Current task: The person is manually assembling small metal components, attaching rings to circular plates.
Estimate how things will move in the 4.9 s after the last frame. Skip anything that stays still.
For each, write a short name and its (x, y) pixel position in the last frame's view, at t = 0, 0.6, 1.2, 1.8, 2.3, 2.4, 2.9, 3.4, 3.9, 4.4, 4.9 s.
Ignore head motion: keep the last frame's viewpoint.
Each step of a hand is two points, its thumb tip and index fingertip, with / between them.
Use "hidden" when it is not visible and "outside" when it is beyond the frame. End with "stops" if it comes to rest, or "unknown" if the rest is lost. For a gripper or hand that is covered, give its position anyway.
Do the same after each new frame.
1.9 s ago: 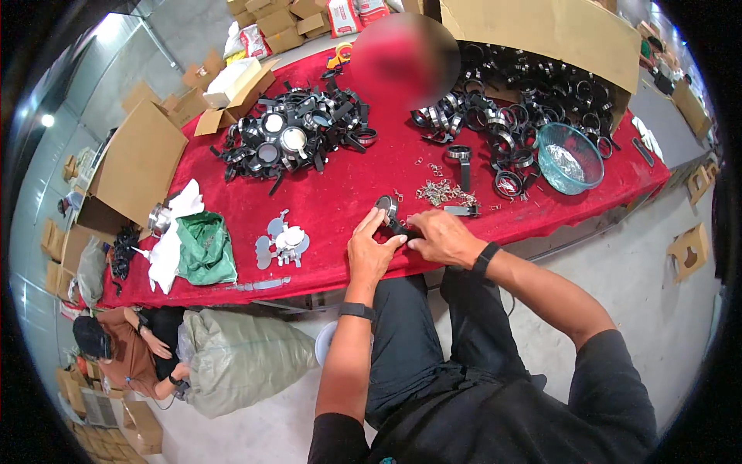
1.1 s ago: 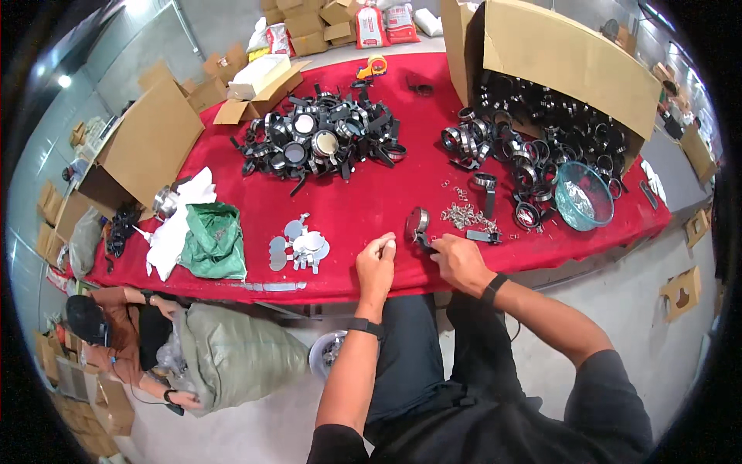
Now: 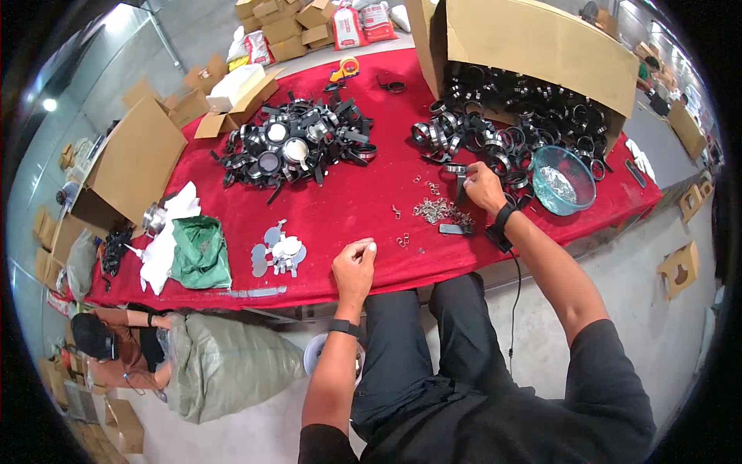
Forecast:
metal ring with black handle: (457, 174) (428, 174) (383, 221) (383, 221) (384, 221) (380, 222) (380, 230) stops
round metal plate with tab: hidden hidden (270, 252) (412, 227) (460, 273) (465, 282) (432, 244) (385, 221) (384, 221) (390, 223) (381, 221)
left hand: (371, 247)/(371, 243) (287, 266)/(283, 260) (273, 250)/(269, 245) (397, 252)/(399, 244) (373, 236)/(368, 206) (370, 231)/(370, 212) (374, 236)/(373, 230) (388, 233)/(367, 217) (389, 233)/(370, 218) (391, 234)/(381, 218) (381, 233)/(374, 218)
right hand: (467, 178)/(471, 167) (428, 191)/(436, 166) (398, 240)/(409, 208) (402, 245)/(399, 243) (477, 277)/(478, 267) (480, 287)/(481, 275) (447, 243)/(445, 240) (397, 224)/(399, 217) (397, 223)/(397, 219) (397, 229)/(400, 226) (388, 216)/(395, 226)

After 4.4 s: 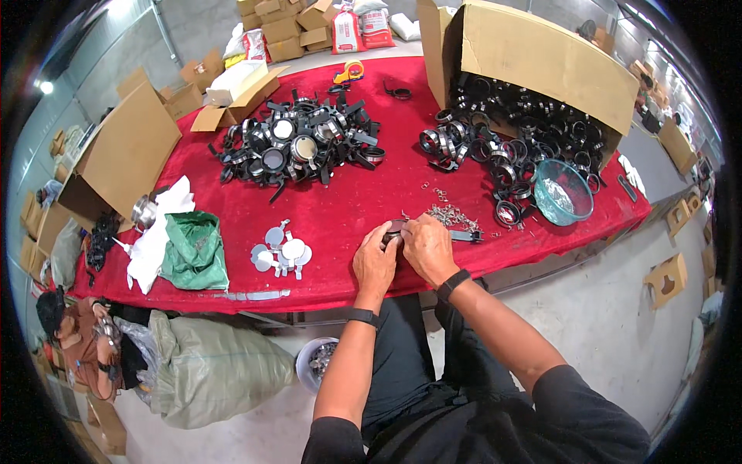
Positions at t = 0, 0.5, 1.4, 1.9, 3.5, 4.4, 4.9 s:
round metal plate with tab: (395, 227) (385, 225) (379, 223) (380, 223) (385, 219) (380, 222) (378, 222)
left hand: (396, 239)/(387, 222) (386, 237)/(379, 222) (389, 255)/(376, 227) (389, 254)/(377, 227) (381, 233)/(383, 223) (373, 236)/(374, 224) (371, 237)/(372, 225)
right hand: (403, 234)/(405, 231) (393, 221)/(398, 231) (432, 182)/(430, 177) (420, 253)/(413, 243) (396, 237)/(392, 235) (518, 233)/(516, 225) (525, 236)/(527, 234)

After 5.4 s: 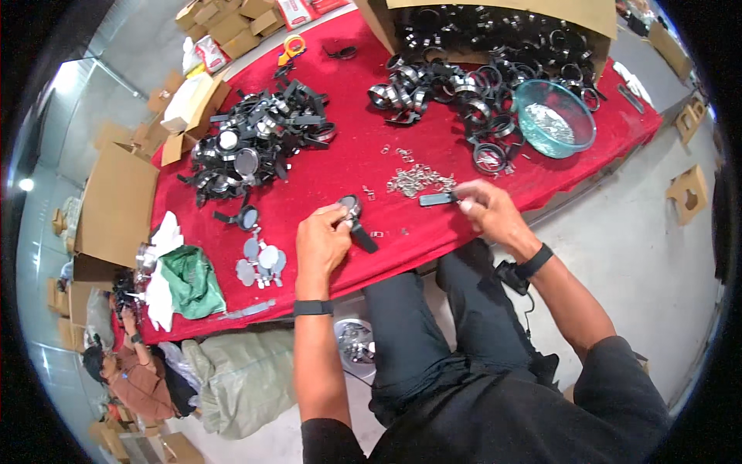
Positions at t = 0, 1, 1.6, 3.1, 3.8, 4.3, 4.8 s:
flat black plastic handle piece: (437, 198) (437, 198) (437, 198) (424, 183) (369, 202) (362, 204) (373, 211)
left hand: (343, 223)/(343, 210) (342, 224)/(342, 211) (344, 223)/(344, 209) (378, 225)/(355, 202) (369, 217)/(359, 199) (369, 217)/(358, 199) (377, 225)/(355, 203)
right hand: (463, 203)/(455, 199) (357, 211)/(357, 217) (357, 212)/(360, 215) (431, 193)/(423, 179) (371, 214)/(380, 200) (364, 210)/(371, 202) (381, 214)/(385, 210)

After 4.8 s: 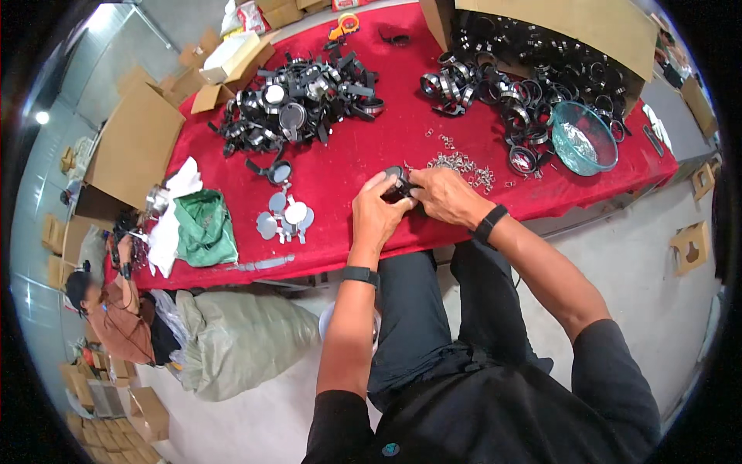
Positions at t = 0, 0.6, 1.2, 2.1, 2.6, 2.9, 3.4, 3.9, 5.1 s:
metal ring with black handle: (397, 184) (386, 193) (374, 185) hidden hidden hidden hidden hidden hidden
metal ring with black handle: (521, 160) (521, 160) (521, 160) (520, 161) (453, 135) (441, 204) (393, 174) (399, 178) (392, 181)
round metal plate with tab: hidden hidden hidden hidden hidden hidden hidden (288, 217) (454, 169)
flat black plastic handle piece: (412, 186) (503, 170) (501, 176) (560, 177) (552, 169) stops
left hand: (410, 201)/(392, 177) (396, 215)/(378, 186) (375, 190)/(375, 184) (511, 182)/(517, 168) (444, 149)/(444, 149) (407, 209)/(426, 207) (304, 227)/(291, 222) (305, 217)/(289, 217) (382, 181)/(373, 156)
right hand: (417, 191)/(421, 188) (506, 178)/(507, 170) (503, 184)/(505, 178) (559, 184)/(562, 178) (551, 182)/(557, 165) (479, 239)/(484, 207) (407, 203)/(414, 194) (412, 209)/(419, 196) (451, 177)/(449, 171)

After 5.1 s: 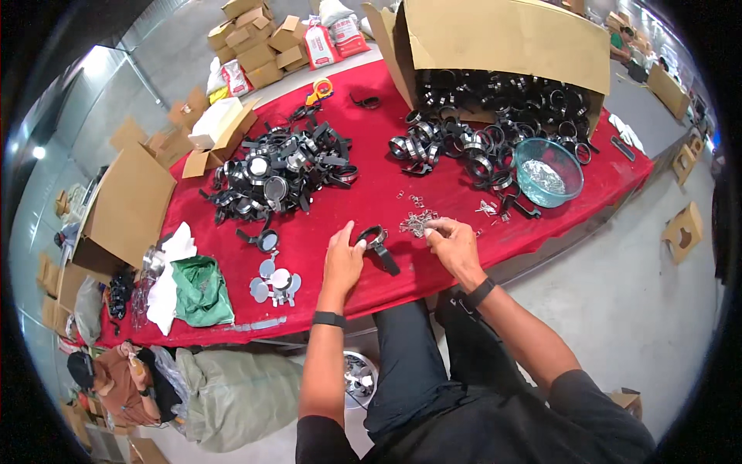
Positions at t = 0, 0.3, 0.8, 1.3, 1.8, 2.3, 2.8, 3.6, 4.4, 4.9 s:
metal ring with black handle: (373, 241) (388, 240) (383, 243) (384, 244) (384, 245) (386, 246) (381, 245) (372, 242) (398, 239) (399, 239)
round metal plate with tab: (429, 225) (390, 220) (385, 233) (385, 235) (385, 236) (388, 238) (378, 236) (370, 233) (396, 229) (397, 230)
left hand: (365, 242)/(356, 219) (384, 248)/(375, 235) (390, 246)/(375, 232) (390, 248)/(377, 231) (388, 248)/(376, 231) (383, 249)/(377, 235) (374, 248)/(370, 234) (379, 262)/(368, 236) (396, 249)/(392, 231) (396, 245)/(395, 231)
right hand: (427, 232)/(425, 227) (403, 223)/(403, 215) (399, 237)/(397, 232) (398, 241)/(397, 238) (402, 243)/(397, 236) (391, 244)/(396, 247) (384, 234)/(389, 245) (399, 262)/(400, 259) (412, 244)/(406, 239) (411, 244)/(407, 241)

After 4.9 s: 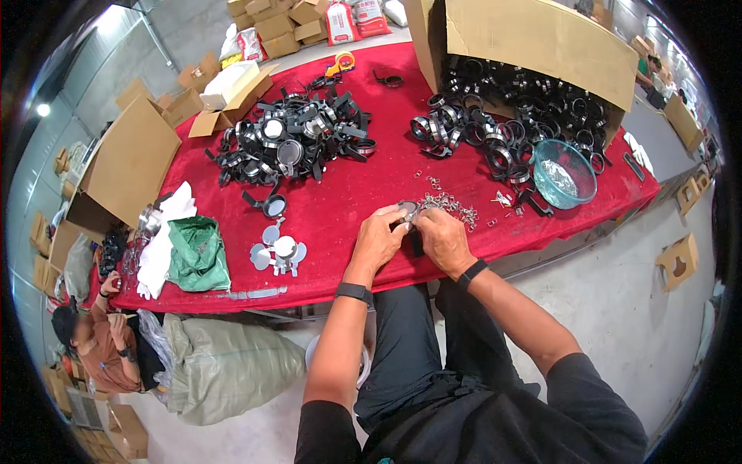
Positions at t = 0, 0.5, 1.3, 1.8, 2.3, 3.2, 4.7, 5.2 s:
right hand: (422, 225)/(418, 221) (418, 227)/(411, 222) (468, 243)/(469, 234) (507, 216)/(508, 217) (508, 216)/(509, 210) (409, 221)/(406, 226) (410, 223)/(408, 227) (416, 226)/(414, 223)

